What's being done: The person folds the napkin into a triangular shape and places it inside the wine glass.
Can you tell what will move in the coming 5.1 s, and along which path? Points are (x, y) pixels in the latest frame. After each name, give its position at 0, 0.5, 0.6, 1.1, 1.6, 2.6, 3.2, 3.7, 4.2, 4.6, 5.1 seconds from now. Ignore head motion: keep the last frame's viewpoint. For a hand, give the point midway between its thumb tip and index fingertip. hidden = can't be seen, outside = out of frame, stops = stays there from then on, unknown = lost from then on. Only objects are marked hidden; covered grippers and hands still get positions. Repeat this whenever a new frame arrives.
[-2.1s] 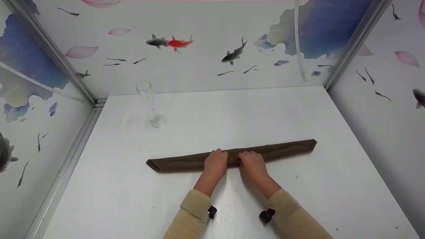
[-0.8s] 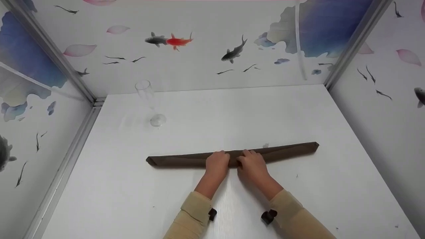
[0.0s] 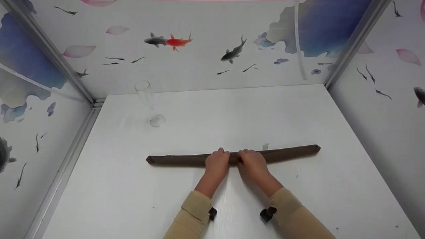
right hand: (243, 161) (241, 159) (241, 158) (240, 156) (239, 156) (256, 155) (267, 155) (263, 154) (250, 154) (241, 155) (238, 155)

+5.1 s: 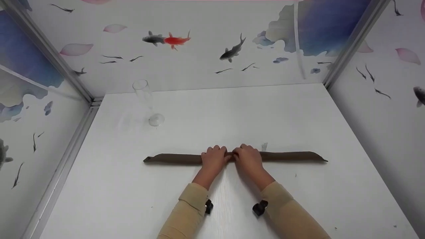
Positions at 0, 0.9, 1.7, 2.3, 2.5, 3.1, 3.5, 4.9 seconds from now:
brown cloth napkin: (231, 157) (231, 157) (230, 157) (230, 157) (230, 157) (231, 157) (232, 157) (229, 121)
left hand: (231, 155) (210, 157) (206, 157) (223, 157) (229, 156) (233, 153) (231, 157) (226, 121)

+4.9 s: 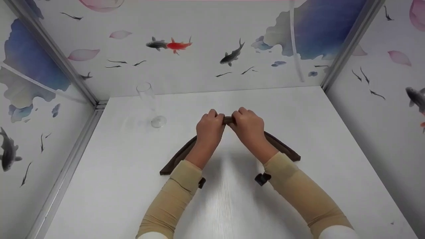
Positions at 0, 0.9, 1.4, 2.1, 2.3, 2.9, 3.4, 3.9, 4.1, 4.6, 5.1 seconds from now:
brown cloth napkin: (228, 121) (230, 97) (229, 94) (233, 123) (230, 121) (230, 123) (228, 124) (226, 124) (226, 125) (225, 124) (240, 118)
left hand: (226, 121) (228, 98) (226, 94) (225, 96) (221, 96) (220, 98) (221, 98) (222, 96) (223, 97) (217, 98) (190, 106)
right hand: (235, 122) (237, 100) (236, 96) (235, 101) (235, 102) (234, 116) (231, 130) (228, 133) (227, 134) (228, 132) (240, 122)

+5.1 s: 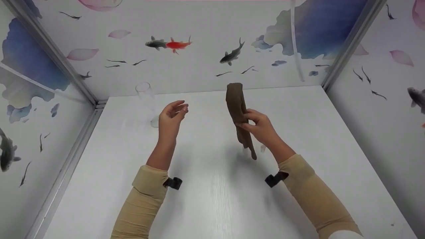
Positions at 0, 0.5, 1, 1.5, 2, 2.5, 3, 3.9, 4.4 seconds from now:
brown cloth napkin: (240, 118) (253, 114) (259, 112) (254, 111) (251, 113) (251, 112) (252, 112) stops
clear wine glass: (149, 104) (149, 104) (149, 104) (148, 101) (149, 101) (156, 104) (172, 110) (206, 122) (222, 130)
left hand: (189, 106) (158, 107) (149, 104) (150, 98) (150, 98) (157, 100) (173, 105) (208, 115) (224, 122)
right hand: (240, 123) (253, 116) (258, 113) (254, 112) (251, 113) (251, 113) (251, 113) (254, 114) (255, 113)

